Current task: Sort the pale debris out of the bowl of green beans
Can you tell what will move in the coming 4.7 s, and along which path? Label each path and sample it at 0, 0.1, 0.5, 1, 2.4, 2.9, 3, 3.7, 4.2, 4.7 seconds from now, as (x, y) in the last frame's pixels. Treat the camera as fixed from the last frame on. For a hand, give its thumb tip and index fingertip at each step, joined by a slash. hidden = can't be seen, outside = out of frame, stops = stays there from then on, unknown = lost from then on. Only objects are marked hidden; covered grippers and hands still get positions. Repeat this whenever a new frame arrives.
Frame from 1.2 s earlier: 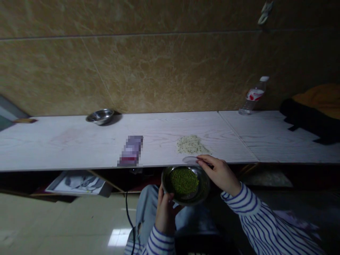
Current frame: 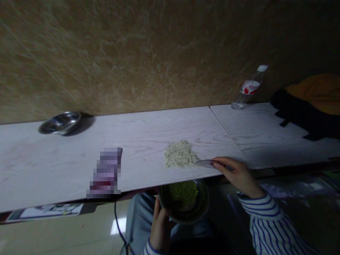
steel bowl of green mung beans: (184, 199) (184, 199) (186, 199) (196, 198) stops
clear plastic protractor: (205, 164) (204, 166) (195, 160) (200, 145) (201, 159) (211, 159) (213, 159) (212, 164) (206, 169) (206, 172)
right hand: (213, 163)/(210, 162) (212, 165)/(208, 164) (202, 156)/(196, 156) (208, 145)/(204, 143) (206, 161)/(203, 156) (219, 162)/(217, 157) (220, 162)/(218, 157) (221, 167)/(218, 162) (215, 171)/(210, 166) (215, 176)/(212, 171)

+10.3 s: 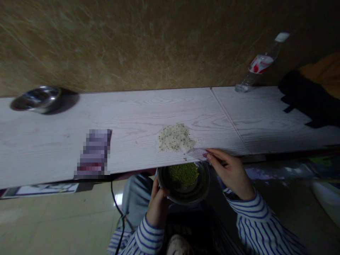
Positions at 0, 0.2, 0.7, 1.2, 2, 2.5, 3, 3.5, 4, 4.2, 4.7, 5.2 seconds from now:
clear plastic protractor: (198, 153) (194, 154) (190, 156) (189, 150) (186, 154) (180, 161) (181, 155) (190, 144) (189, 148) (187, 147) (184, 149) (178, 153)
left hand: (169, 189)/(162, 170) (168, 188)/(161, 170) (164, 188)/(159, 170) stops
right hand: (208, 156)/(203, 151) (205, 156)/(201, 151) (201, 157)/(195, 153) (198, 152)/(193, 146) (197, 155)/(191, 150) (192, 161)/(185, 158) (192, 156)/(186, 152) (198, 146)/(193, 141) (199, 150)/(193, 146) (198, 149)/(193, 144) (195, 149)/(189, 146) (187, 152)/(181, 150)

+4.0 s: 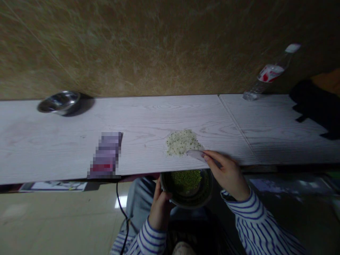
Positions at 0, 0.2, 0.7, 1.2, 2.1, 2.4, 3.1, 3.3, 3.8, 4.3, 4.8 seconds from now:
clear plastic protractor: (197, 154) (195, 153) (192, 155) (185, 158) (191, 160) (189, 159) (194, 156) (198, 157) (197, 161) (196, 162) (192, 161)
right hand: (206, 157)/(201, 152) (206, 156)/(200, 151) (203, 156)/(197, 152) (195, 158)/(189, 156) (201, 161)/(195, 157) (198, 160)/(192, 156) (205, 158)/(199, 154) (209, 159)/(203, 155) (209, 162)/(203, 158) (206, 164)/(201, 160) (203, 162)/(197, 158)

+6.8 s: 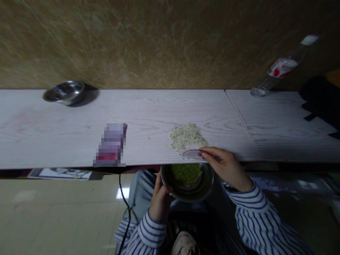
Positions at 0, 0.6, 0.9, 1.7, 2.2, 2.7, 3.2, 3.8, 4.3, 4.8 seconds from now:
steel bowl of green mung beans: (187, 180) (187, 180) (187, 180) (185, 180) (180, 180) (180, 181) (179, 182) (177, 181) (177, 183) (179, 183)
clear plastic protractor: (192, 154) (192, 152) (191, 152) (182, 155) (195, 154) (201, 152) (187, 155) (198, 147) (195, 139) (189, 146)
right hand: (202, 154)/(197, 151) (202, 153)/(196, 149) (201, 152)/(196, 149) (193, 155)/(186, 152) (205, 155)/(201, 151) (212, 155)/(208, 151) (197, 157)/(192, 151) (207, 149)/(203, 144) (205, 142)/(200, 137) (200, 147)/(194, 142)

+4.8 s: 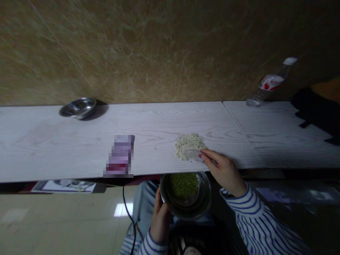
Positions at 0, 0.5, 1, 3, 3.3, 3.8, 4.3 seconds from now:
steel bowl of green mung beans: (185, 193) (186, 193) (188, 193) (188, 194) (186, 193) (181, 194) (173, 193)
clear plastic protractor: (194, 154) (194, 157) (206, 163) (190, 167) (189, 163) (181, 158) (175, 169)
left hand: (169, 198)/(163, 183) (171, 199)/(164, 181) (172, 199)/(165, 183) (172, 201)/(164, 181) (170, 201)/(163, 182) (166, 201)/(160, 183) (157, 203)/(152, 183)
right hand: (204, 156)/(198, 151) (202, 158)/(196, 153) (216, 165)/(211, 160) (201, 168)/(194, 164) (199, 166)/(194, 161) (191, 161)/(186, 156) (185, 168)/(179, 166)

